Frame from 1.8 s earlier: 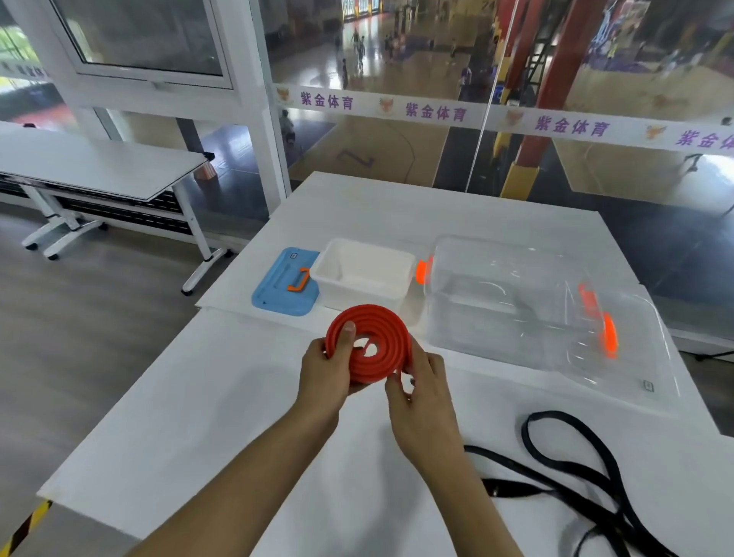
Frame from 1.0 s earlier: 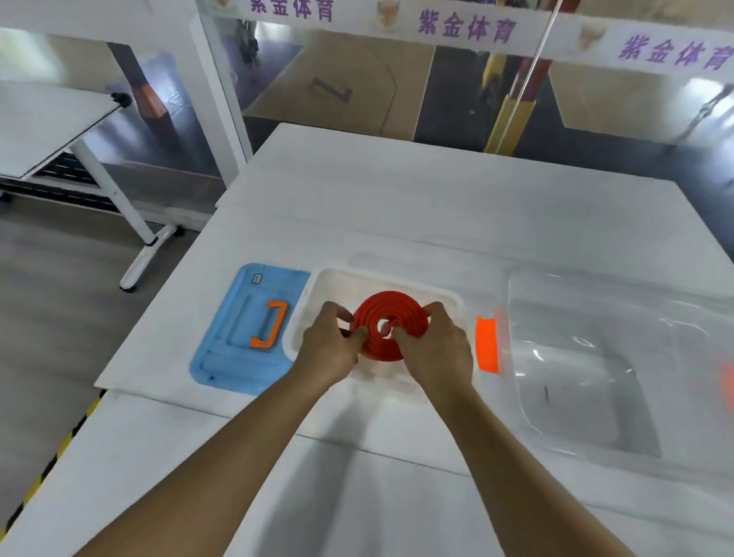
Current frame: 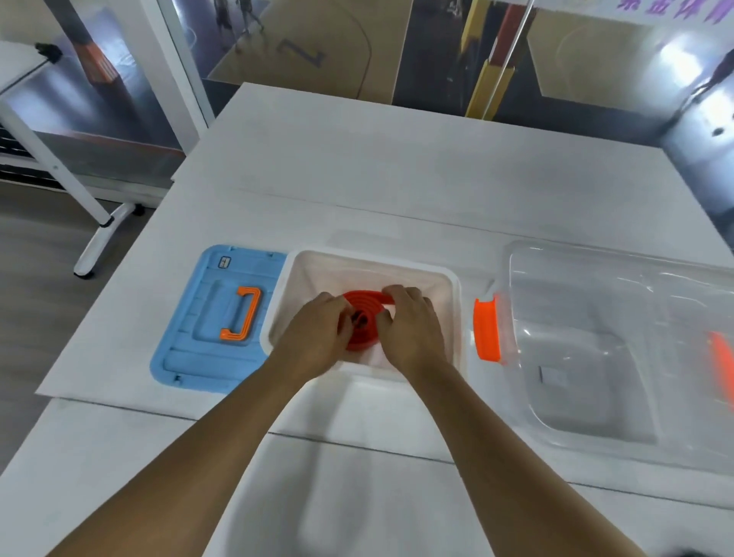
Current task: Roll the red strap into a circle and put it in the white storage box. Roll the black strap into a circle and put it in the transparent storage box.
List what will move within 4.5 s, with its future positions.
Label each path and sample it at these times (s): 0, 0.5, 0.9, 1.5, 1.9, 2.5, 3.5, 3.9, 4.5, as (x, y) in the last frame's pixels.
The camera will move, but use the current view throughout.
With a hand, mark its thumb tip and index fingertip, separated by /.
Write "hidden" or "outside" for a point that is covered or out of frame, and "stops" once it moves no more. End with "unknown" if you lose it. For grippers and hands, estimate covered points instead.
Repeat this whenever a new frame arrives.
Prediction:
left hand: (345, 317)/(348, 314) (385, 461)/(396, 436) outside outside outside outside unknown
right hand: (386, 313)/(385, 291) (451, 454)/(443, 404) outside outside outside outside unknown

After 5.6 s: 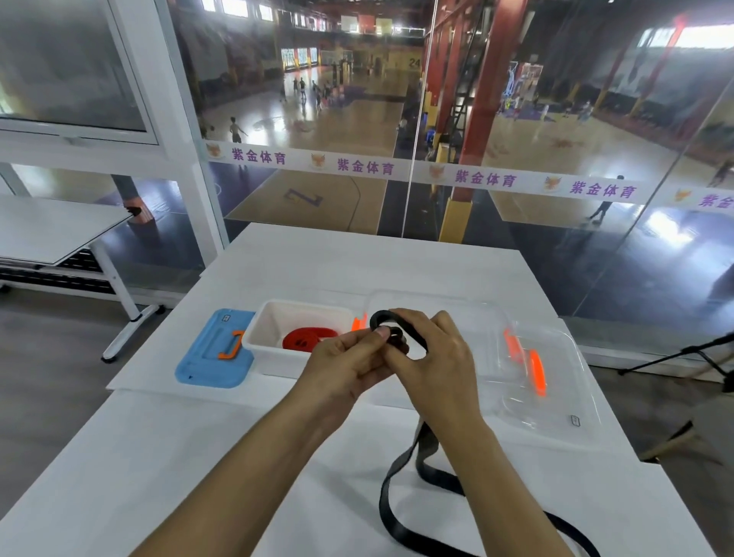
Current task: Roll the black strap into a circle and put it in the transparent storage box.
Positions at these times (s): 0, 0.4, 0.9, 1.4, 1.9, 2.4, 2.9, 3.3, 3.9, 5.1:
black strap: (393, 330) (388, 325) (389, 344) (396, 334) (387, 371) (400, 345) (389, 365) (397, 345) (384, 395) (391, 399)
left hand: (384, 333)/(397, 338) (383, 329)/(396, 327) (374, 347)/(384, 345) (392, 326)/(403, 328) (386, 365)/(395, 359) (390, 337)/(405, 335) (394, 364)/(405, 356) (391, 335)/(401, 334) (384, 393)/(393, 380) (386, 398)/(395, 375)
right hand: (386, 341)/(388, 312) (394, 335)/(395, 311) (389, 352)/(384, 323) (380, 350)/(402, 304) (382, 384)/(363, 337) (386, 359)/(398, 321) (388, 381)/(378, 323) (380, 372)/(403, 326) (387, 411)/(364, 359) (389, 415)/(372, 357)

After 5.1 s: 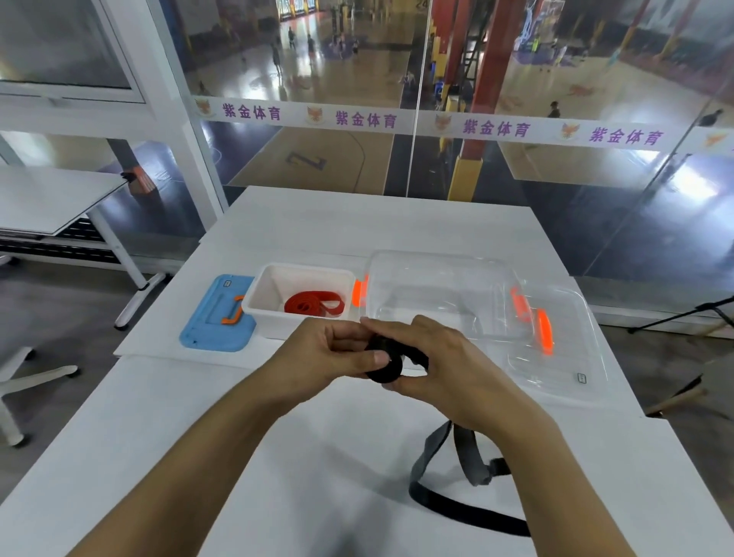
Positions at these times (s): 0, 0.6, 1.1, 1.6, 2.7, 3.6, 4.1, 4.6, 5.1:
black strap: (387, 358) (387, 330) (382, 340) (393, 311) (396, 261) (400, 297) (403, 306) (391, 307) (392, 291)
left hand: (381, 357)/(391, 334) (379, 327)/(385, 330) (376, 343)/(386, 318) (393, 312)/(389, 297) (387, 260)/(397, 251) (401, 309)/(390, 276) (401, 302)/(398, 299) (393, 311)/(393, 286) (387, 291)/(402, 295)
right hand: (384, 374)/(365, 315) (373, 352)/(396, 301) (385, 362)/(366, 296) (376, 337)/(406, 271) (383, 309)/(416, 209) (395, 338)/(405, 240) (378, 330)/(404, 267) (387, 343)/(399, 252) (374, 321)/(412, 247)

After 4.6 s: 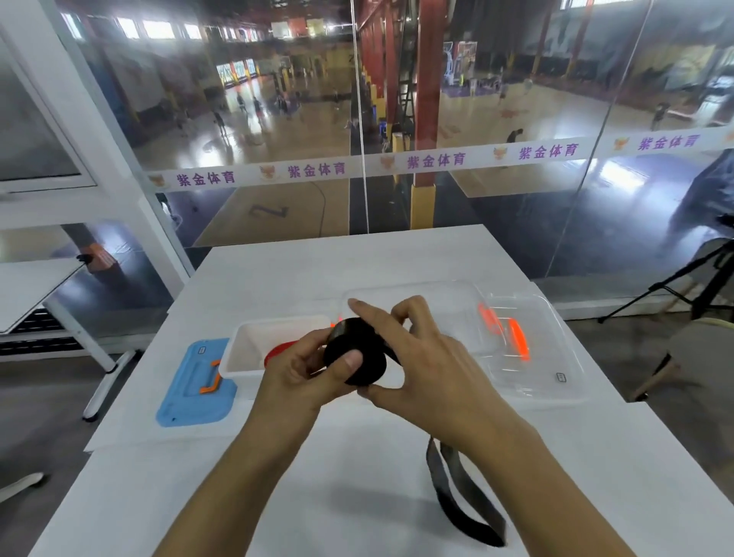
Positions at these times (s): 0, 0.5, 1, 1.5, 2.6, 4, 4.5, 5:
black strap: (357, 351) (355, 336) (356, 379) (339, 327) (350, 329) (370, 351) (372, 402) (358, 350)
left hand: (358, 356)/(356, 331) (349, 338)/(366, 337) (361, 381)/(366, 356) (336, 318)/(342, 308) (338, 323)/(345, 316) (360, 328)/(369, 331) (382, 392)/(382, 374) (357, 338)/(353, 331)
right hand: (359, 386)/(355, 299) (344, 368)/(366, 292) (367, 405)/(336, 326) (335, 376)/(359, 282) (357, 390)/(375, 284) (353, 389)/(375, 312) (387, 433)/(358, 342) (375, 413)/(385, 325)

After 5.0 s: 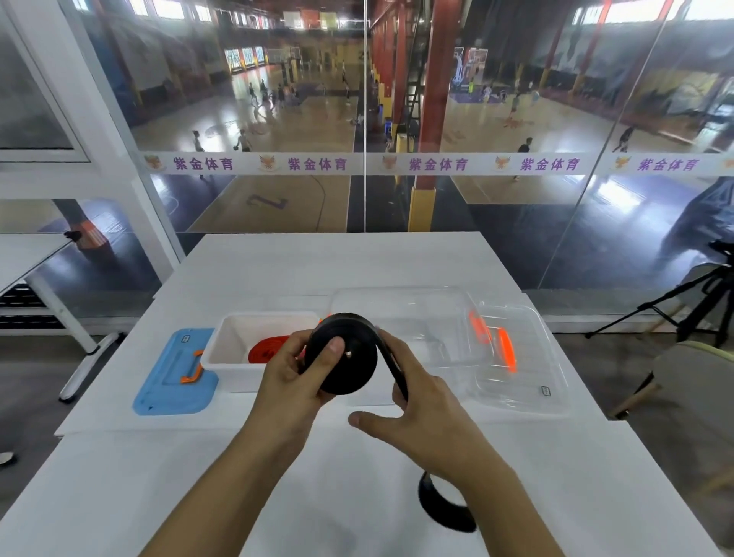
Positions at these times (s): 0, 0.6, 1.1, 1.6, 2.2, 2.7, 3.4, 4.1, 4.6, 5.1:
black strap: (343, 353) (361, 389) (351, 381) (361, 360) (375, 385) (391, 334) (401, 320) (400, 348) (407, 350) (407, 350)
left hand: (342, 341)/(339, 333) (354, 367)/(345, 348) (348, 365)/(354, 350) (345, 353)/(357, 353) (374, 373)/(381, 369) (386, 333)/(391, 342) (395, 322)/(398, 332) (388, 355)/(388, 357) (385, 335)/(387, 328) (335, 366)/(337, 353)
right hand: (355, 419)/(372, 329) (363, 430)/(359, 337) (364, 423)/(357, 325) (346, 409)/(369, 316) (388, 430)/(376, 334) (394, 333)/(407, 312) (407, 317)/(404, 319) (411, 343)/(409, 340) (412, 324)/(406, 315) (381, 341)/(374, 324)

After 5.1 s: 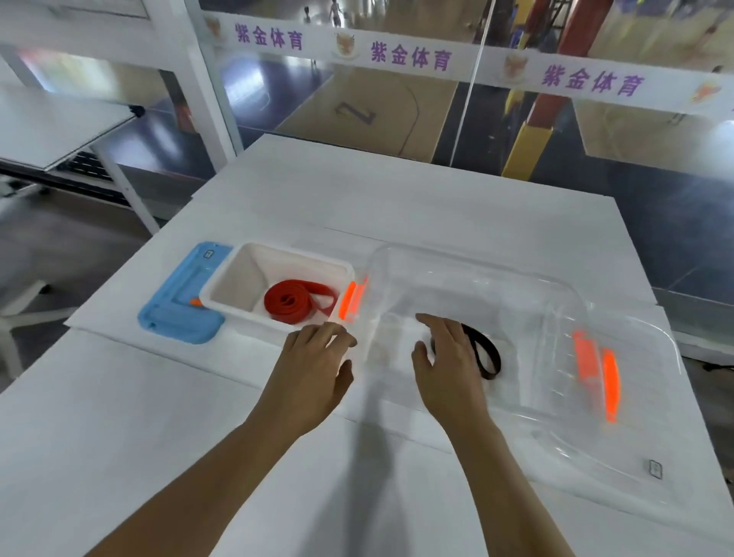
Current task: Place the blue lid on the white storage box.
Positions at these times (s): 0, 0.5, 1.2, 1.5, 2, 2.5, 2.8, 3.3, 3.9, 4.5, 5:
blue lid with orange handle: (183, 293) (183, 293) (183, 291) (173, 305) (143, 375) (152, 390) (139, 390) (154, 322) (258, 284) (260, 283) (247, 279)
left hand: (343, 366)/(352, 347) (185, 391)/(194, 373) (150, 366)/(168, 342) (160, 369)/(168, 353) (157, 413)/(167, 399) (116, 384)/(111, 358) (86, 396)/(74, 384) (97, 330)/(88, 320) (195, 285)/(195, 269) (203, 293)/(201, 274) (196, 295)/(201, 275)
right hand: (422, 347)/(419, 318) (251, 361)/(249, 329) (206, 353)/(208, 329) (196, 360)/(200, 338) (203, 408)/(215, 387) (183, 427)/(212, 419) (182, 406)/(218, 388) (209, 338)/(240, 315) (291, 310)/(325, 297) (292, 312)/(330, 294) (271, 310)/(300, 283)

